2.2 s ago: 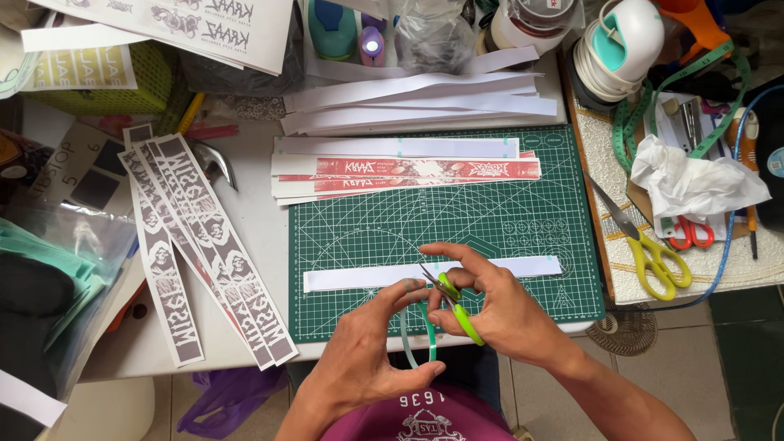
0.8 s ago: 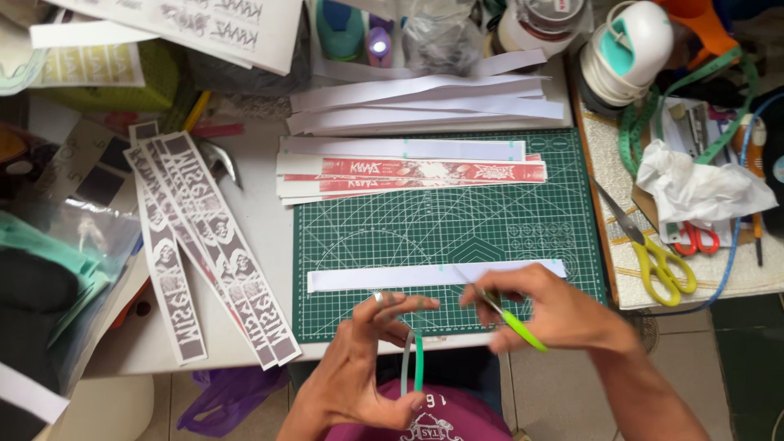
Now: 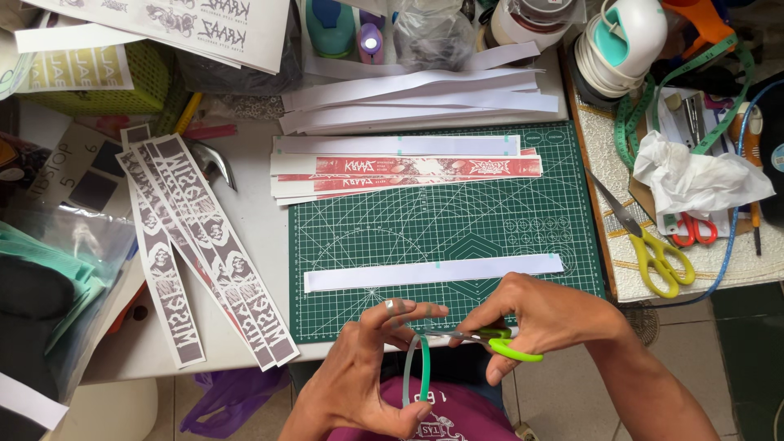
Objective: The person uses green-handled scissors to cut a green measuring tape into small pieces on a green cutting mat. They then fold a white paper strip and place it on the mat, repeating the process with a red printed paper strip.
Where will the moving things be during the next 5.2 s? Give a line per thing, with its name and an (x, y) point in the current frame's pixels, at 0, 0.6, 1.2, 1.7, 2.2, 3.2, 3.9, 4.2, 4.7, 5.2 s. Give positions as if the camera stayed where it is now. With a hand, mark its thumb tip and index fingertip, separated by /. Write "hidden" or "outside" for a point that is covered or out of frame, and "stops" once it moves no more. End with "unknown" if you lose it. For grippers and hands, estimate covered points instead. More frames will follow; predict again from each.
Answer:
small green-handled scissors: (488, 339) (488, 333) (457, 301) (455, 296) (461, 287) (494, 320) (479, 346) (477, 345) (476, 345) (467, 312)
thin green tape roll: (418, 369) (418, 362) (422, 349) (421, 344) (426, 347) (409, 364) (411, 367) (410, 367) (410, 367) (411, 343)
left hand: (425, 404)/(405, 297) (428, 398)/(399, 292) (439, 387)/(406, 299) (436, 382)/(400, 295) (441, 383)/(410, 300) (417, 401)/(372, 308) (414, 403)/(378, 307) (415, 405)/(377, 308) (416, 406)/(378, 309) (429, 380)/(381, 305)
right hand: (496, 391)/(461, 342) (497, 381)/(471, 340) (434, 329)/(424, 261) (432, 320)/(430, 256) (438, 304)/(445, 253) (478, 364)/(456, 309) (487, 400)/(452, 350) (484, 396)/(453, 351) (482, 392)/(456, 352) (439, 340)/(427, 262)

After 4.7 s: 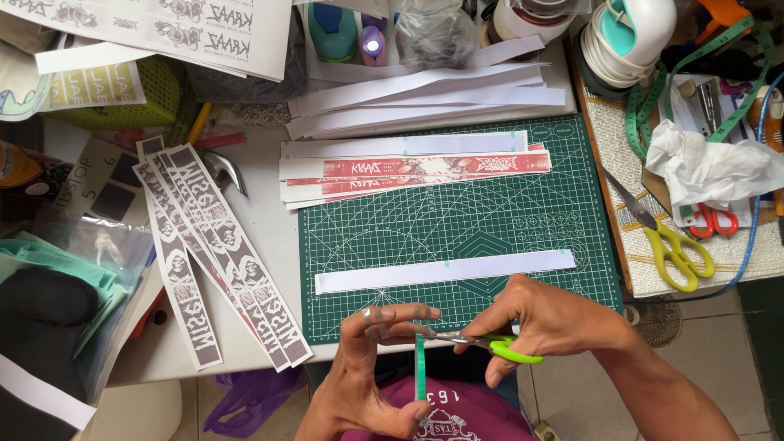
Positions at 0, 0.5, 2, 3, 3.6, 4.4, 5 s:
small green-handled scissors: (488, 343) (476, 311) (470, 286) (462, 283) (475, 288) (487, 295) (468, 293)
thin green tape roll: (420, 366) (421, 342) (421, 330) (423, 356) (425, 367) (423, 359) (422, 356)
left hand: (428, 405)/(386, 309) (440, 379)/(389, 306) (438, 352)/(395, 289) (433, 380)/(393, 298) (425, 400)/(380, 305) (427, 388)/(382, 296) (438, 387)/(393, 308)
right hand: (494, 390)/(467, 350) (449, 339)/(435, 262) (444, 310)/(447, 220) (440, 311)/(439, 216) (452, 319)/(434, 262) (456, 321)/(449, 274) (437, 317)/(446, 252)

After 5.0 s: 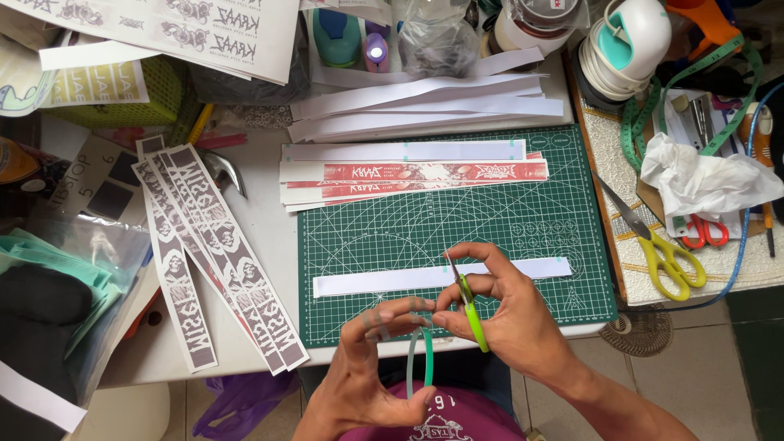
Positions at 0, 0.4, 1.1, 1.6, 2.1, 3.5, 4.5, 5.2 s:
small green-handled scissors: (467, 299) (464, 301) (464, 301) (498, 348) (487, 352) (488, 342) (523, 223) (528, 220)
thin green tape roll: (420, 360) (420, 361) (424, 371) (412, 361) (417, 365) (416, 364) hidden (359, 236)
left hand: (435, 392)/(393, 312) (432, 391)/(392, 310) (431, 407)/(392, 320) (416, 395)/(368, 303) (421, 396)/(375, 305) (414, 395)/(374, 301) (383, 243)/(373, 200) (377, 275)/(352, 234)
right hand: (436, 322)/(445, 258) (439, 320)/(446, 261) (441, 332)/(433, 278) (492, 405)/(464, 346) (484, 405)/(452, 350) (487, 387)/(463, 346) (528, 232)/(537, 216) (541, 231)/(536, 213)

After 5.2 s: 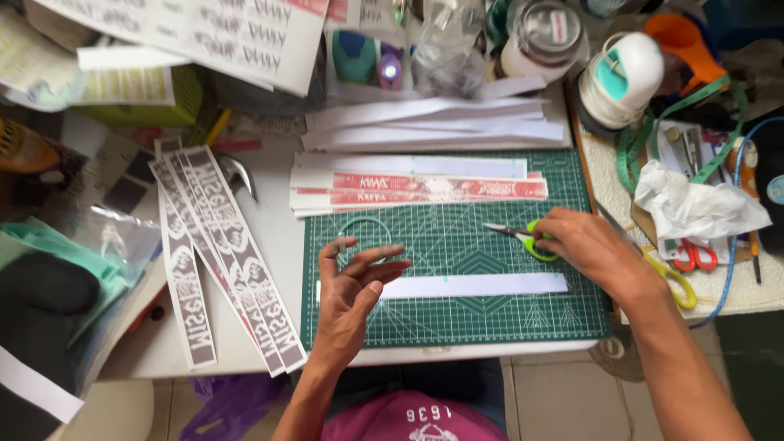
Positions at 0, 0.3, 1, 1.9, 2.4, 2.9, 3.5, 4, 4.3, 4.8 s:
left hand: (380, 281)/(358, 240) (382, 345)/(359, 315) (423, 375)/(405, 337) (439, 293)/(433, 261) stops
right hand: (539, 248)/(534, 231) (534, 297)/(533, 288) (450, 340)/(463, 337) (472, 326)/(484, 322) (475, 325)/(486, 320) (477, 325)/(488, 322) (487, 336)/(480, 315) (468, 327)/(456, 302) stops

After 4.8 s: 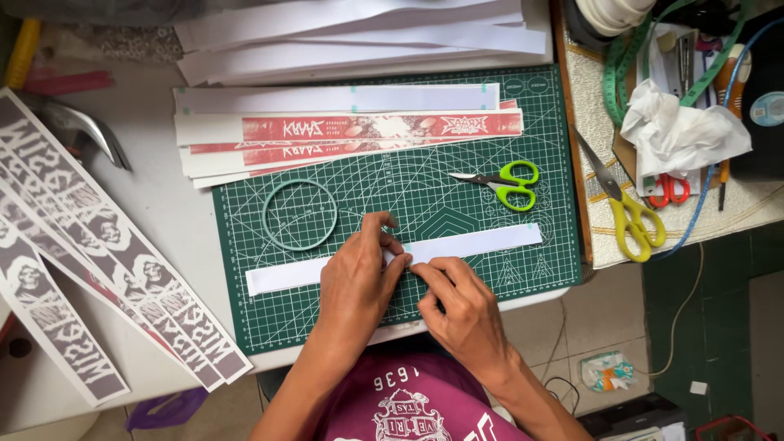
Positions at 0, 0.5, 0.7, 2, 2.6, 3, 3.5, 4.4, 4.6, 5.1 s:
left hand: (406, 254)/(392, 224) (404, 257)/(387, 228) (432, 304)/(418, 256) (512, 251)/(513, 209) (507, 241)/(530, 202) (516, 233)/(527, 203) stops
right hand: (431, 289)/(417, 265) (469, 279)/(460, 268) (474, 279)/(461, 275) (543, 266)/(562, 256) (534, 253)/(549, 245) (536, 246)/(551, 242) (541, 241)/(551, 241) (541, 267)/(534, 244) stops

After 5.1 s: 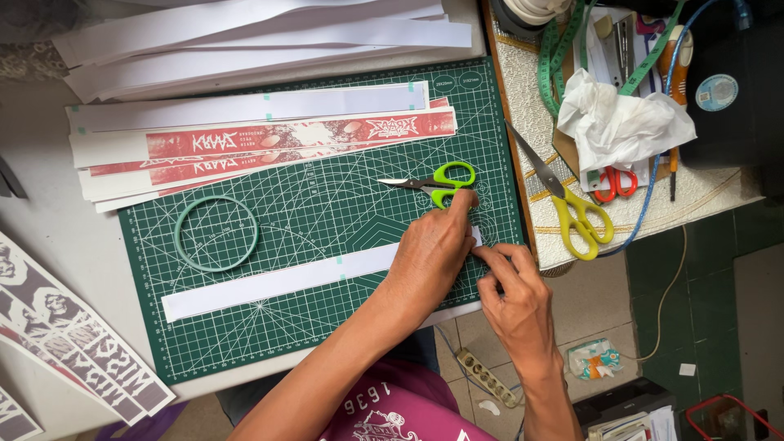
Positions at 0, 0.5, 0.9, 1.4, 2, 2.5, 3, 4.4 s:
left hand: (467, 236)/(472, 200) (464, 232)/(470, 204) (466, 247)/(473, 208) (312, 366)/(296, 336) (245, 427)/(211, 365) (254, 428)/(225, 369) (239, 361)/(212, 317) (248, 356)/(217, 318)
right hand: (489, 272)/(479, 248) (492, 270)/(481, 241) (491, 267)/(481, 239) (522, 255)/(512, 232) (274, 351)/(263, 332) (259, 364)/(258, 357) (224, 268)/(178, 218) (198, 272)/(218, 268)

